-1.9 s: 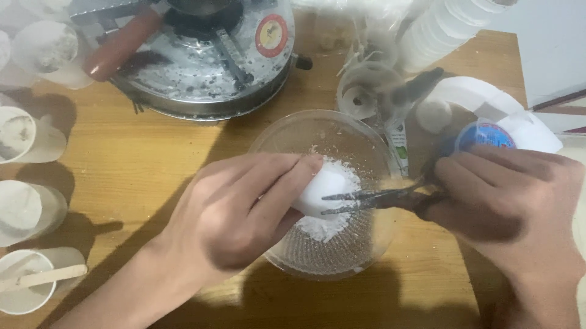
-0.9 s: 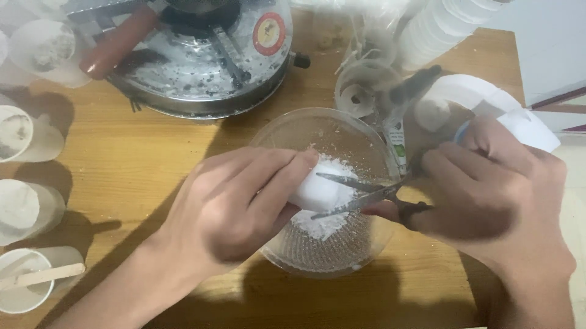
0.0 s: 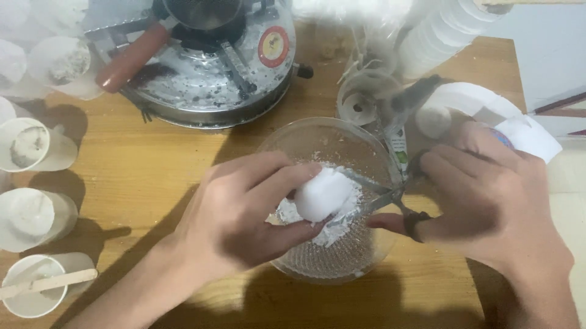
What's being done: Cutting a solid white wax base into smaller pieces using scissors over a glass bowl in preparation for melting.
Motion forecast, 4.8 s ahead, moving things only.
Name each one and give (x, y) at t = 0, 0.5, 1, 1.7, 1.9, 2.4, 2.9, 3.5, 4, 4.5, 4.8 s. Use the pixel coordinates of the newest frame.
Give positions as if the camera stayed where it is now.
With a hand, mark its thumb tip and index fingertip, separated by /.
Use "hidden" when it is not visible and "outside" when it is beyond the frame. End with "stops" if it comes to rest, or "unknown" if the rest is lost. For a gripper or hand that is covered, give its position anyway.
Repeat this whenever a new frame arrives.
white wax block: (322, 194) (318, 183) (319, 179) (315, 181) (318, 182) (316, 182) (312, 185) (324, 194) (319, 188) (317, 178) (320, 191)
black-handled metal scissors: (395, 196) (392, 199) (403, 203) (391, 188) (380, 185) (390, 185) (387, 193) (383, 199) (384, 195) (397, 190) (386, 192)
left hand: (323, 209)/(313, 175) (333, 214)/(309, 173) (338, 213)/(329, 157) (323, 216)/(326, 173) (329, 222)/(327, 171) (331, 223)/(331, 175) (324, 225)/(326, 181) (313, 213)/(317, 168) (315, 212)/(316, 164) (320, 208)/(311, 156) (317, 218)/(317, 171)
right hand: (364, 211)/(438, 189) (361, 205)/(452, 204) (393, 188)/(463, 203) (356, 199)/(442, 182) (352, 193)/(433, 179) (393, 171)/(455, 197) (383, 188)/(446, 204) (353, 210)/(432, 191) (353, 207)/(434, 190) (367, 212)/(435, 173) (359, 209)/(434, 178)

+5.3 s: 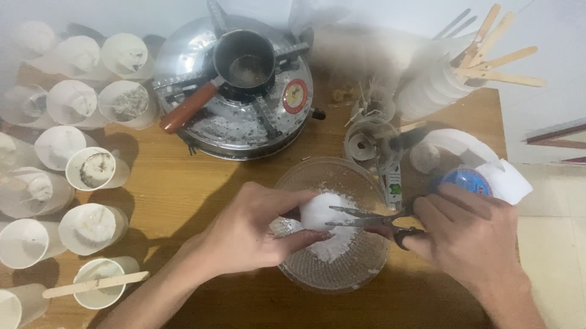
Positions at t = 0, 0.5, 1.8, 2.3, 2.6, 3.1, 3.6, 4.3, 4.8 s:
left hand: (330, 237)/(328, 214) (319, 244)/(328, 212) (323, 241)/(334, 204) (326, 236)/(329, 205) (319, 239)/(322, 221) (318, 241)/(327, 210) (320, 244)/(327, 200) (322, 226)/(311, 223) (328, 233)/(306, 230)
right hand: (415, 210)/(436, 227) (357, 233)/(421, 219) (361, 230)/(427, 222) (412, 202)/(433, 222) (348, 232)/(416, 217) (353, 236)/(420, 217) (358, 230)/(423, 219) (402, 227)/(432, 220) (388, 233)/(431, 231)

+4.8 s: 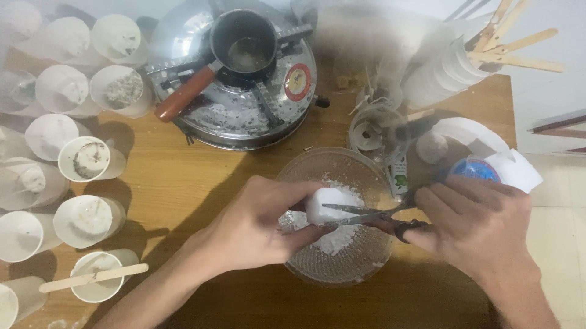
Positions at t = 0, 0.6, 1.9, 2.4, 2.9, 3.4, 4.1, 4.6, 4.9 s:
black-handled metal scissors: (384, 215) (378, 214) (381, 215) (381, 218) (379, 217) (394, 222) (380, 215) (382, 212) (385, 215)
left hand: (332, 227)/(310, 224) (334, 234)/(320, 225) (319, 212)/(334, 189) (319, 210)/(333, 188) (318, 214)/(332, 189) (323, 225)/(331, 193) (337, 237)/(339, 212) (328, 230)/(318, 229) (329, 229)/(324, 220)
right hand: (395, 227)/(440, 224) (351, 219)/(428, 218) (361, 224)/(445, 236) (359, 230)/(432, 234) (355, 226)/(425, 229) (363, 233)/(440, 233) (380, 210)/(438, 235) (363, 219)/(434, 229) (359, 225)/(429, 223)

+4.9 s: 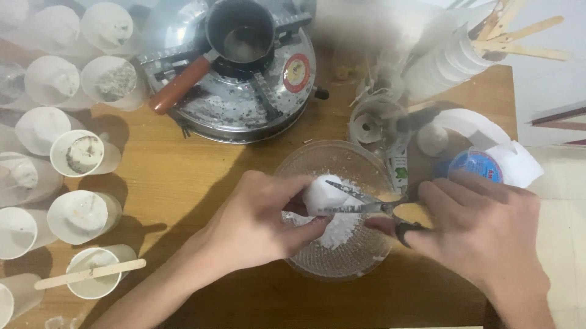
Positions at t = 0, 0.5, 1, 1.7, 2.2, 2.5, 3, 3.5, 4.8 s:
black-handled metal scissors: (385, 207) (385, 202) (386, 202) (383, 208) (384, 206) (384, 203) (384, 203) (387, 205) (401, 204)
left hand: (328, 222)/(324, 214) (326, 221)/(311, 216) (321, 222)/(308, 221) (323, 230)/(312, 218) (319, 226)/(313, 207) (320, 224)/(309, 214) (318, 224)/(311, 212) (319, 224)/(310, 216) (315, 211)/(314, 201)
right hand: (359, 218)/(430, 215) (431, 188)/(444, 219) (435, 191)/(452, 219) (360, 216)/(425, 208) (362, 213)/(432, 211) (438, 186)/(450, 217) (440, 189)/(455, 220) (420, 188)/(456, 217) (462, 196)/(463, 218)

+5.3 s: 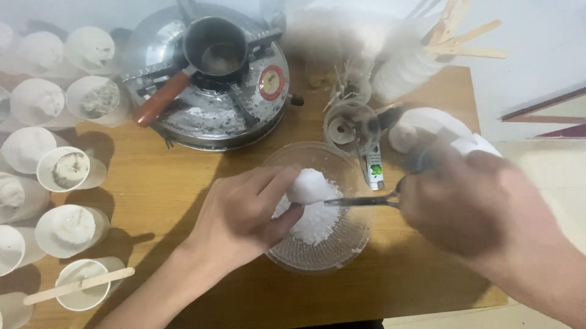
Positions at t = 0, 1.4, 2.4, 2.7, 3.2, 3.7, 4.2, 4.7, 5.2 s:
white wax block: (307, 186) (333, 200) (371, 201) (369, 200) (367, 193) (345, 203) (323, 189) (328, 210) (324, 206)
black-handled metal scissors: (385, 201) (390, 194) (385, 188) (383, 188) (384, 181) (362, 184) (406, 203) (380, 230) (382, 225)
left hand: (292, 203)/(297, 175) (339, 225)/(338, 194) (327, 220)/(307, 221) (292, 209)/(345, 174) (314, 202)/(333, 161) (355, 219)/(347, 190) (340, 212)/(333, 179) (339, 242)/(333, 196) (335, 239)/(327, 188)
right hand: (449, 175)/(443, 206) (354, 226)/(399, 216) (359, 219)/(416, 207) (358, 217)/(403, 204) (359, 210)/(401, 198) (340, 214)/(395, 201) (370, 223)/(414, 212) (392, 224)/(418, 236) (371, 223)/(426, 238)

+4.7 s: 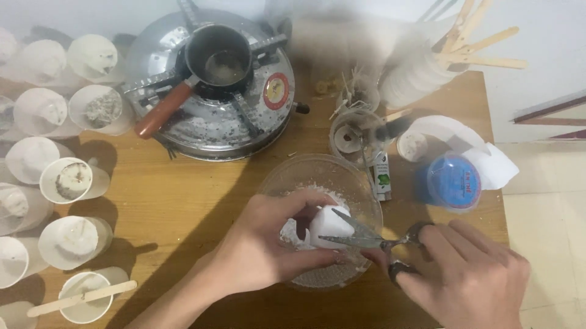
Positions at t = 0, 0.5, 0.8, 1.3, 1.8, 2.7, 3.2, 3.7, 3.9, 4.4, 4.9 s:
white wax block: (331, 227) (326, 221) (322, 218) (318, 214) (318, 215) (320, 220) stops
black-handled metal scissors: (385, 244) (387, 238) (388, 237) (387, 234) (389, 236) (383, 233) (380, 235) stops
left hand: (341, 261)/(336, 212) (336, 257)/(330, 202) (333, 251)/(326, 199) (329, 249)/(323, 198) (328, 251)/(322, 198) (334, 255)/(329, 208) (330, 253)/(327, 203) (333, 255)/(331, 206) (332, 252)/(329, 211) (336, 249)/(324, 224) (335, 250)/(322, 219)
right hand: (397, 238)/(424, 252) (375, 236)/(432, 255) (377, 234)/(439, 263) (375, 236)/(437, 258) (382, 235)/(440, 254) (369, 235)/(432, 253) (368, 238)/(424, 249) (366, 241)/(421, 245) (370, 247)/(418, 239) (365, 252)/(417, 238) (366, 253)/(419, 240)

